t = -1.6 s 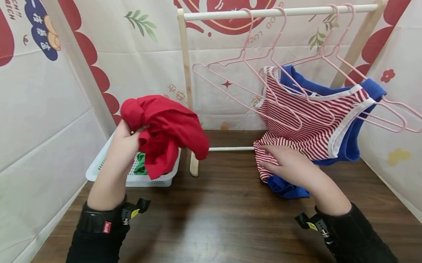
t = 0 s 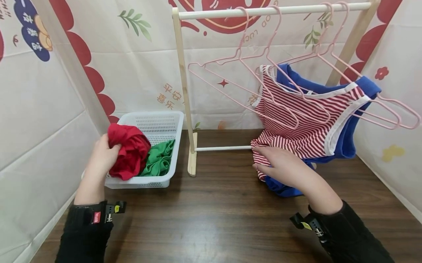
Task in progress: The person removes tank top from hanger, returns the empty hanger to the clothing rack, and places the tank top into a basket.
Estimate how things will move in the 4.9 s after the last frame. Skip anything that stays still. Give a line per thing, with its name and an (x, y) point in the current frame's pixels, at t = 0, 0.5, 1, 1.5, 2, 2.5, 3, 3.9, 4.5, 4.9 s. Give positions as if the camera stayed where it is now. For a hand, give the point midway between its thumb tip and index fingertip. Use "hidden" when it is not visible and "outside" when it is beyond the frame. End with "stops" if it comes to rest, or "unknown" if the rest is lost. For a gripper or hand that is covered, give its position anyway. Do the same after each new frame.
red tank top: (129, 150) (137, 151) (141, 152) (124, 153) stops
red and white striped tank top: (301, 122) (301, 122) (301, 122) (301, 122) (301, 122) (301, 122) (298, 121) (296, 121) (294, 116) (296, 116)
pink wire hanger: (320, 79) (320, 79) (320, 79) (320, 79) (320, 79) (320, 79) (320, 77) (318, 78) (320, 65) (328, 68)
left hand: (123, 139) (131, 139) (147, 134) (167, 130) (186, 127) (206, 127) (211, 129) stops
right hand: (260, 157) (259, 157) (263, 155) (282, 145) (317, 120) (361, 100) (361, 100) (364, 98) (371, 89) (377, 96)

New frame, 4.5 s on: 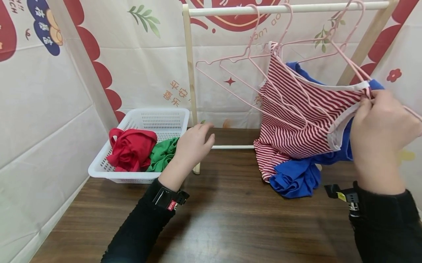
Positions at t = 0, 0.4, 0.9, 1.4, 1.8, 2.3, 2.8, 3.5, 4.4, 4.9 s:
red and white striped tank top: (302, 117) (304, 117) (303, 127) (299, 134) (295, 139) (288, 147) (278, 149) (266, 153) (257, 157) (248, 160)
pink wire hanger: (331, 66) (339, 69) (338, 80) (324, 96) (315, 105) (296, 122) (281, 132) (267, 141) (255, 147) (242, 153)
left hand: (220, 130) (218, 130) (218, 135) (216, 136) (214, 136) (212, 135) (211, 135) (215, 137) (204, 142) (195, 147)
right hand: (383, 92) (390, 99) (383, 111) (373, 123) (365, 131) (343, 142) (332, 150) (321, 157) (309, 160) (300, 160)

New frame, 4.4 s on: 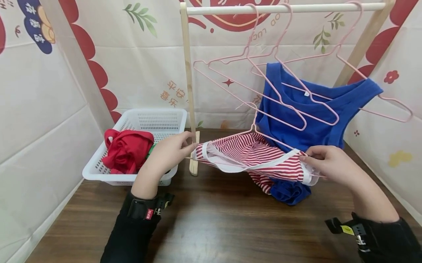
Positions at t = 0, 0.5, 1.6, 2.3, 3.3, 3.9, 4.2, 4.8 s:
red and white striped tank top: (256, 158) (247, 161) (247, 159) (246, 161) (243, 158) (246, 161) (250, 164) (250, 165)
pink wire hanger: (254, 148) (241, 154) (241, 125) (264, 142) (279, 134) (271, 137) (268, 142) (265, 141)
left hand: (203, 143) (194, 148) (190, 133) (205, 141) (186, 127) (195, 123) (206, 143) (199, 140)
right hand: (308, 160) (299, 161) (300, 131) (281, 135) (300, 129) (292, 135) (288, 136) (285, 137)

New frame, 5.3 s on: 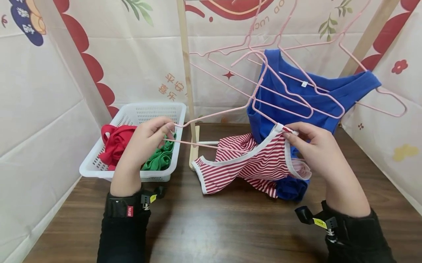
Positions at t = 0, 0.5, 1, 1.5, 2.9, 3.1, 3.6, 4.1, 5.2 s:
pink wire hanger: (246, 128) (237, 122) (228, 121) (218, 118) (215, 116) (220, 119) (228, 122) (231, 122) (251, 118)
left hand: (181, 128) (170, 126) (162, 125) (152, 122) (149, 122) (154, 122) (157, 122) (157, 125) (176, 115)
right hand: (291, 131) (294, 132) (297, 131) (299, 131) (296, 129) (290, 132) (289, 141) (294, 140) (319, 139)

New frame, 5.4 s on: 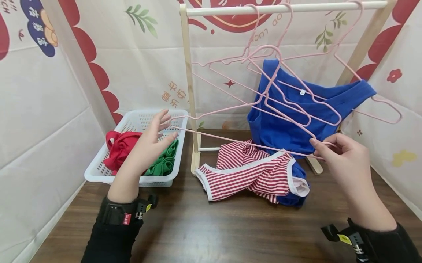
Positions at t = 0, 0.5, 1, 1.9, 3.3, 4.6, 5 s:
pink wire hanger: (258, 123) (281, 116) (311, 110) (337, 93) (366, 85) (327, 78) (315, 77)
left hand: (181, 122) (186, 128) (197, 134) (203, 139) (206, 139) (214, 141) (219, 142)
right hand: (322, 144) (343, 143) (368, 144) (390, 138) (416, 150) (369, 105) (358, 100)

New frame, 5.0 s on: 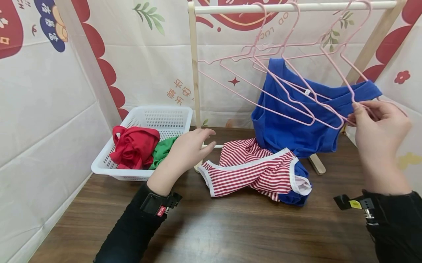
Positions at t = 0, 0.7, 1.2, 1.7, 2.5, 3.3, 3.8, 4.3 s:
pink wire hanger: (320, 77) (306, 76) (305, 76) (305, 76) (309, 78) stops
left hand: (222, 139) (223, 142) (222, 144) (223, 147) (225, 158) (229, 174) (227, 184) (222, 175)
right hand: (363, 101) (351, 103) (350, 105) (355, 104) (319, 122) (274, 163) (268, 176) (274, 168)

